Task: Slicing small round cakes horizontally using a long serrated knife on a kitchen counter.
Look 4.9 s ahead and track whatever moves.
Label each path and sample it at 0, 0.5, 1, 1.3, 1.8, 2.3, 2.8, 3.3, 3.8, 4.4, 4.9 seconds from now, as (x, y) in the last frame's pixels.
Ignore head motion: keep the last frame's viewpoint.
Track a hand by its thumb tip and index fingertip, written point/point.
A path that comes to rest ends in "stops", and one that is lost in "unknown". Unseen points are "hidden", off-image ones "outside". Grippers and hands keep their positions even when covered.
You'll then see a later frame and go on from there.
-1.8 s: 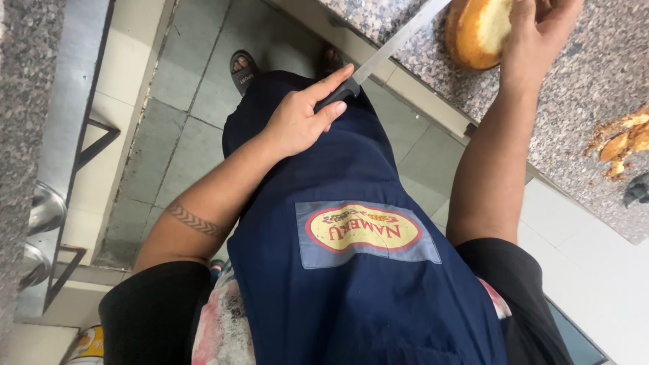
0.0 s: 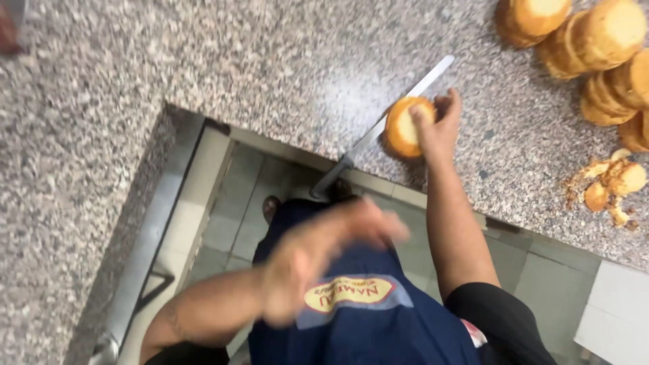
long serrated knife with black handle: (383, 124) (383, 124) (383, 124) (398, 119) (372, 141) (359, 153) (355, 157) (355, 164) (348, 164) (394, 137) (401, 141)
right hand: (414, 107)/(453, 88) (420, 104)/(458, 87) (421, 105)/(459, 86) (426, 109)/(463, 91) (422, 118)/(430, 123) unknown

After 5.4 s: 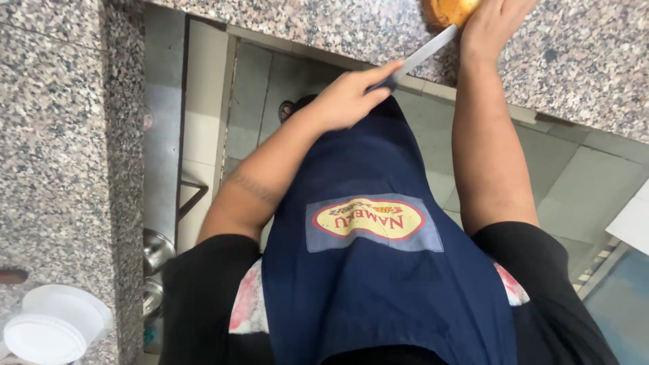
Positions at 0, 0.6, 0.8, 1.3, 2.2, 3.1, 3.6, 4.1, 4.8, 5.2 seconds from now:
long serrated knife with black handle: (438, 43) (448, 43) (390, 86) (392, 88) (248, 5) (104, 4) (364, 18) (359, 43) (357, 53) (358, 38)
small round sponge cake: (453, 8) outside outside outside (440, 17) stops
domed top slice of sponge cake: hidden hidden hidden hidden (497, 45) outside outside hidden hidden hidden
left hand: (376, 96)/(392, 62) (381, 103)/(397, 68) (333, 134)/(349, 103) (331, 138)/(348, 107) (256, 131)/(252, 108) (215, 152)/(238, 125) (318, 115)/(319, 119) (323, 114)/(320, 86) (328, 115)/(327, 83) (325, 102)/(320, 69)
right hand: outside outside outside outside (502, 28)/outside outside outside (441, 29)/outside (419, 35)/outside (423, 31)/outside

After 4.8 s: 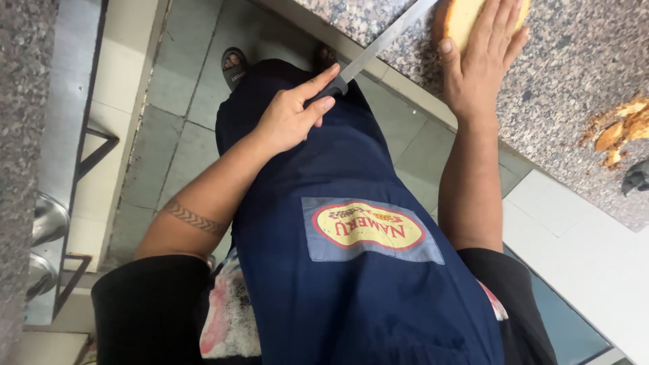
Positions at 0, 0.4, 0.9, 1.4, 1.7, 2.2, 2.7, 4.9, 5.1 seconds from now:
long serrated knife with black handle: (380, 43) (392, 28) (359, 66) (370, 64) (418, 20) (420, 19) (420, 24) (378, 80) (448, 52)
small round sponge cake: (479, 18) (479, 18) (466, 39) (473, 30) (469, 24) (466, 22) (467, 28) (453, 39) (456, 33)
left hand: (332, 103)/(337, 66) (333, 88)/(340, 50) (299, 122)/(310, 86) (311, 113)/(320, 80) (356, 69)/(373, 33) (348, 66)/(365, 35) (355, 69)/(371, 35) (305, 121)/(321, 91) (378, 89)/(398, 58)
right hand: (442, 41)/outside (444, 38)/outside (466, 18)/outside (480, 4)/outside (472, 7)/outside (476, 7)/outside (491, 3)/outside (496, 29)/(517, 21) (500, 23)/(514, 17)

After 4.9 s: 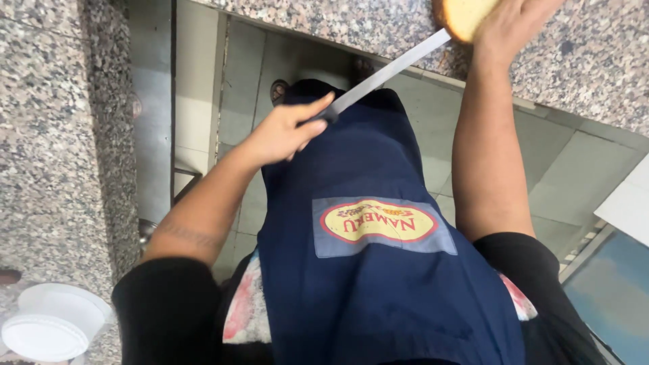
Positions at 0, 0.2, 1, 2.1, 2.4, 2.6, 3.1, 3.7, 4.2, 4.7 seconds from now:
long serrated knife with black handle: (385, 73) (453, 28) (421, 86) (381, 122) (401, 70) (391, 35) (346, 11) outside (403, 1) (414, 24)
small round sponge cake: (472, 12) (477, 5) (536, 25) (598, 51) (598, 51) (598, 51) (598, 51) (598, 51) (598, 51) (617, 47)
domed top slice of sponge cake: hidden hidden outside outside outside outside outside outside (552, 24) (567, 24)
left hand: (321, 126)/(333, 95) (385, 82)/(402, 48) (349, 128)/(362, 100) (287, 157)/(303, 133) (327, 126)/(335, 101) (327, 127)/(334, 99) (320, 112)/(326, 120) (341, 100)/(342, 115) (364, 118)/(365, 129) (364, 104)/(361, 122)
right hand: outside outside outside (591, 21)/outside outside outside outside outside (578, 32)/(614, 4) (510, 47)/outside

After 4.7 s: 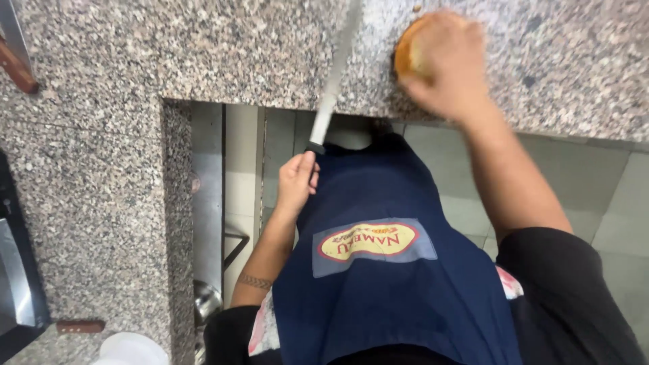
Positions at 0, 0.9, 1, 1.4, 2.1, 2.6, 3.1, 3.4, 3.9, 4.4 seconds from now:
long serrated knife with black handle: (333, 86) (321, 46) (319, 52) (287, 81) (303, 48) (463, 27) (524, 16) (528, 24) (524, 18) (467, 35)
small round sponge cake: (431, 56) (421, 60) (422, 64) outside outside outside outside outside outside hidden
domed top slice of sponge cake: (434, 49) (421, 56) (423, 63) outside outside hidden hidden hidden hidden hidden
left hand: (312, 154)/(319, 169) (312, 148)/(316, 158) (313, 150)/(317, 159) (303, 164)/(310, 173) (307, 147)/(299, 147) (394, 103)/(379, 90) (393, 293)/(409, 269) (458, 350)/(494, 298) (412, 320)/(418, 296) (385, 128)/(362, 80)
right hand: (407, 78)/(412, 37) (421, 50)/(434, 18) (427, 58)/(431, 26) outside outside (433, 35)/(404, 41) (484, 24)/(458, 23) (500, 17)/(470, 13) (474, 24)/(451, 24) (440, 34)/(420, 31)

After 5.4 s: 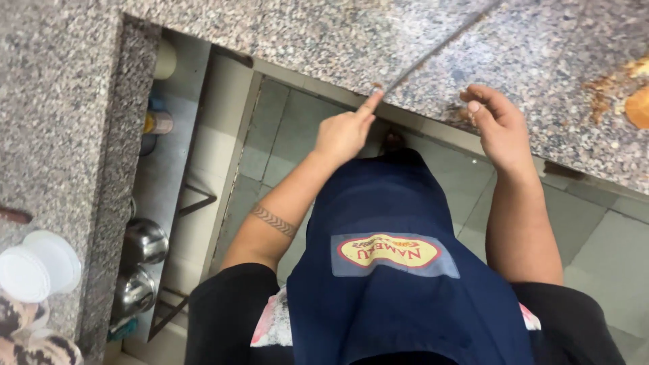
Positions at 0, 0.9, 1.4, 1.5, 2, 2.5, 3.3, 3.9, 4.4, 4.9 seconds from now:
long serrated knife with black handle: (426, 58) (448, 87) (452, 63) (444, 56) (461, 81) (520, 100) (493, 76) (327, 53) (345, 40) (342, 2)
left hand: (371, 117)/(378, 89) (368, 150)/(376, 124) (388, 122)/(395, 97) (382, 120)/(386, 95) (398, 140)/(403, 114) (440, 153)/(454, 126) (423, 129)/(432, 103) (318, 135)/(306, 109) (325, 123)/(322, 107) (321, 105)/(322, 107)
right hand: (473, 103)/(470, 88) (621, 36)/(626, 31) (647, 61)/outside outside (607, 94)/(617, 80) (549, 72)/(547, 69) (520, 104)/(525, 72) (582, 72)/(578, 50) outside outside

